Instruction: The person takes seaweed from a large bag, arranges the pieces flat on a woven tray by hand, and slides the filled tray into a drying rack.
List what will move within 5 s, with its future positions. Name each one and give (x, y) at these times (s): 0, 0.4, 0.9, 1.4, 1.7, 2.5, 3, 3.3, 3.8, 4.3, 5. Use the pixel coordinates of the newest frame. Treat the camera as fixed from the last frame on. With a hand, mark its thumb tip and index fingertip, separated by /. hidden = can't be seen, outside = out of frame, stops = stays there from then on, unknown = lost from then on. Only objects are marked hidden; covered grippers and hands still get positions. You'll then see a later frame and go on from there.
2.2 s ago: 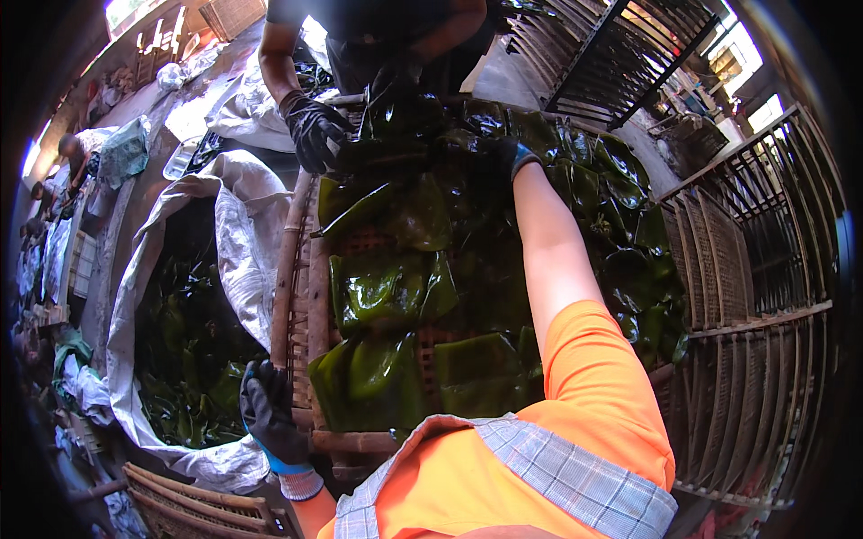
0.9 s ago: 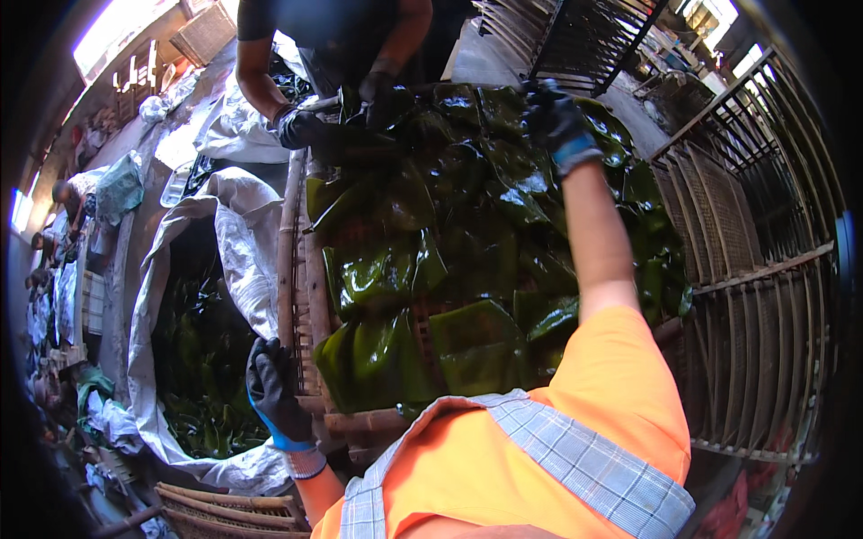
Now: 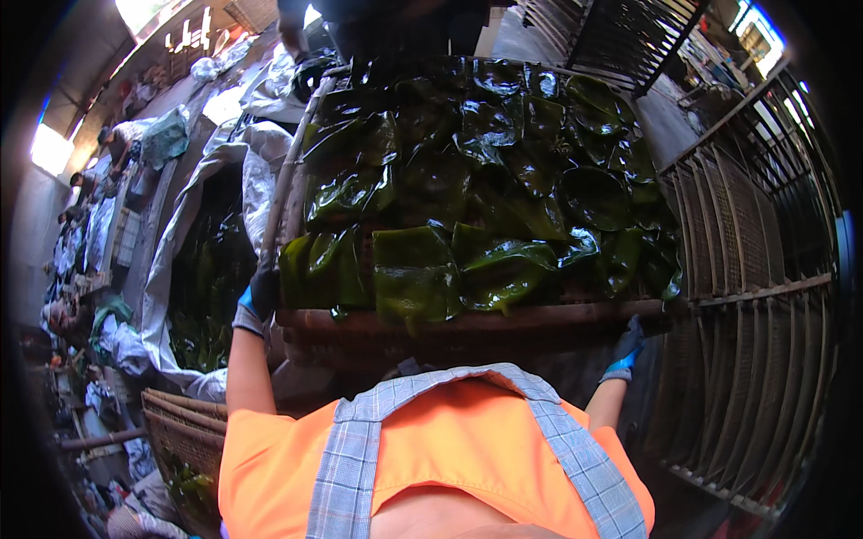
woven bamboo tray of seaweed: (465, 189) (491, 192) (491, 199) (551, 186) (540, 189) (522, 262) (697, 226) (706, 212) hidden hidden hidden
left hand: (268, 250)/(287, 268) (275, 265)/(278, 252) (364, 266)/(349, 237) (432, 256)/(417, 233) (361, 272)/(344, 255) (396, 295)/(348, 285) (561, 262)/(591, 261) (458, 307)/(488, 313) (241, 401)/(252, 393) (249, 393)/(259, 384) (228, 325)/(234, 333)
right hand: (634, 317)/(630, 313) (641, 321)/(626, 303) (634, 305)/(627, 287) (690, 299)/(687, 280) (718, 293)/(717, 281) (524, 385)/(553, 389) (661, 281)/(662, 273) (711, 258)/(731, 255) (321, 280)/(318, 265) (258, 218)/(255, 211) (276, 275)/(279, 266)

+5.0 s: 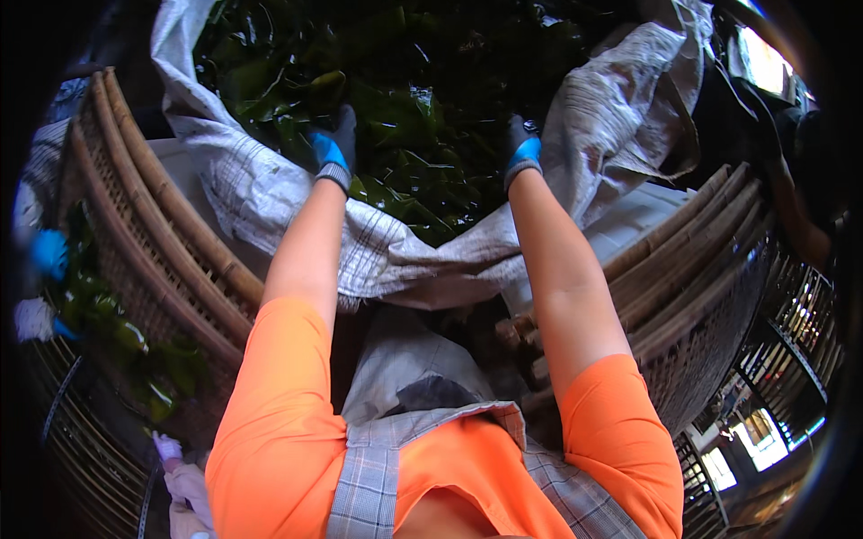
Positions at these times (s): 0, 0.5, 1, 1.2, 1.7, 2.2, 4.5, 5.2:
bunch of wet seaweed: hidden hidden hidden (422, 241) (428, 218) (430, 223) (645, 439) (645, 439)
rectangular seaweed piece: hidden hidden hidden hidden hidden hidden (655, 535) (627, 513)
left hand: (345, 106)/(333, 115) (368, 197)/(358, 204) (365, 200)/(349, 201) (382, 232)/(389, 218) (422, 186)/(417, 171) (405, 222)/(396, 203) (649, 509)/(655, 502) (627, 496)/(628, 490)
right hand: (498, 133)/(514, 129) (487, 183)/(481, 194) (484, 205)/(496, 225) (438, 230)/(430, 225) (435, 183)/(443, 197) (424, 211)/(407, 220) (656, 518)/(663, 515) (622, 497)/(629, 491)

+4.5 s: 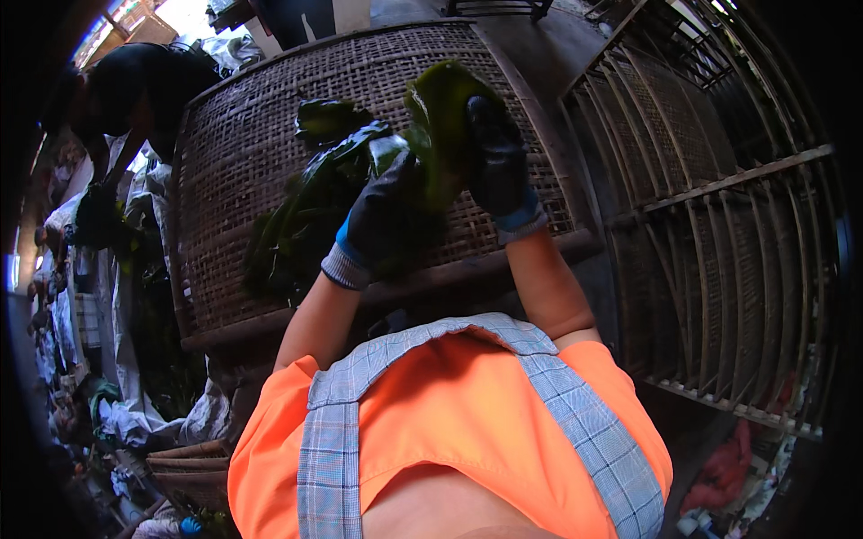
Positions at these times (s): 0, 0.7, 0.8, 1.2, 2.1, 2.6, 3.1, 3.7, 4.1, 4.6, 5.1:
rectangular seaweed piece: (445, 128) (534, 192) (530, 202) (538, 197) stops
small pointed seaweed piece: hidden hidden hidden (407, 183) (423, 150) (472, 231) stops
dark green seaweed piece: hidden hidden hidden hidden hidden hidden (393, 197) (470, 128) (505, 151) stops
left hand: (397, 181)/(414, 155) (503, 196)/(508, 187) (497, 198)/(497, 194) (406, 235)/(409, 230) (421, 181)/(401, 151) (357, 234)/(354, 221) (353, 262)/(348, 250) (426, 162)/(428, 140) (460, 126)/(461, 124) (362, 218)/(349, 208) (334, 213)/(316, 207)
right hand: (474, 122)/(469, 100) (557, 188)/(556, 170) (545, 197)/(552, 178) (411, 173)/(420, 163) (419, 169)/(410, 161) (468, 204)/(473, 196) (394, 184)/(402, 171) (474, 67)/(468, 69) (525, 139)/(527, 128) (346, 177)/(364, 170) (339, 176)/(347, 171)

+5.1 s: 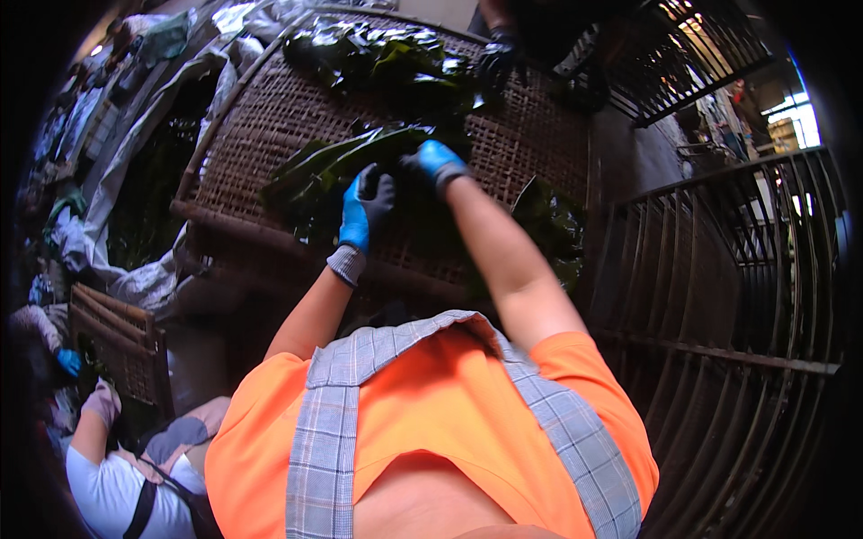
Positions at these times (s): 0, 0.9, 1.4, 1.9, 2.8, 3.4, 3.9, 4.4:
broad seaweed piece: (411, 162) (435, 179) (430, 165) (563, 166) (549, 167) stops
rounded seaweed piece: hidden hidden (441, 241) (441, 241) (436, 219) (446, 234) (455, 233) (439, 234)
left hand: (378, 181)/(365, 167) (429, 165)/(430, 154) (414, 157)/(428, 143) (526, 121)/(549, 118) (374, 192)/(374, 180) (411, 184)/(443, 188) (435, 209)/(437, 188) (363, 216)/(341, 190)
right hand: (400, 153)/(408, 153) (459, 162)/(462, 149) (506, 178)/(496, 156) (608, 173)/(595, 148) (441, 202)/(453, 195) (444, 199)/(437, 180) (487, 217)/(479, 208) (462, 209)/(483, 191)

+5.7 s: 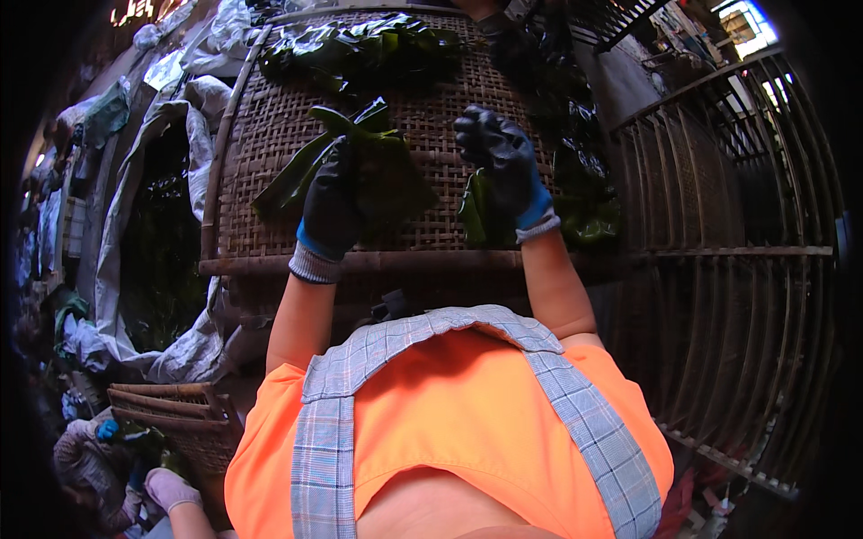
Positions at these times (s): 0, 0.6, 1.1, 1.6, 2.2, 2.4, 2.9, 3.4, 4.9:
dark green seaweed piece: (382, 168) (546, 138) (523, 115) (493, 140) stops
long seaweed piece: (290, 182) (290, 182) (290, 182) (327, 168) (317, 167) (307, 139) (324, 178) (427, 102) (422, 118)
small glossy seaweed piece: hidden hidden hidden (372, 206) (372, 206) (372, 206) (372, 206) (372, 206) (361, 225)
left hand: (352, 162)/(375, 146) (455, 146)/(453, 137) (490, 113)/(494, 116) (321, 168)/(308, 153) (306, 189)/(303, 170) (262, 187)/(257, 172) (301, 197)/(307, 172) (404, 93)/(414, 93) (341, 209)/(350, 196)
right hand: (474, 134)/(459, 116) (577, 133)/(561, 118) (539, 112)/(532, 104) (487, 124)/(487, 113) (316, 138)/(318, 148) (331, 123)/(320, 127) (395, 155)/(394, 140) (459, 102)/(447, 94) (373, 205)/(362, 191)

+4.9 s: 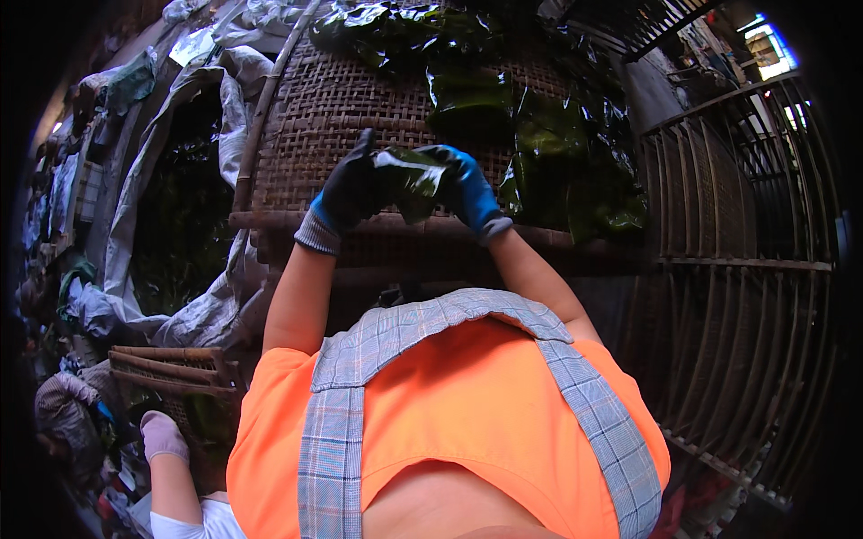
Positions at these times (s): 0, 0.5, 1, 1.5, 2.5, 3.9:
small glossy seaweed piece: (413, 182) (473, 175) stops
crumpled seaweed piece: hidden hidden hidden (370, 44) (293, 83) (329, 64)
left hand: (395, 164)/(405, 154) (447, 162)/(450, 148) (435, 133)/(416, 123) (398, 142)/(409, 134) (274, 136)/(289, 130) (242, 68)/(228, 53)
right hand: (426, 164)/(416, 150) (472, 174)/(462, 173) (514, 130)/(517, 121) (365, 75)/(377, 55) (307, 98)/(303, 85) (338, 24)/(331, 31)

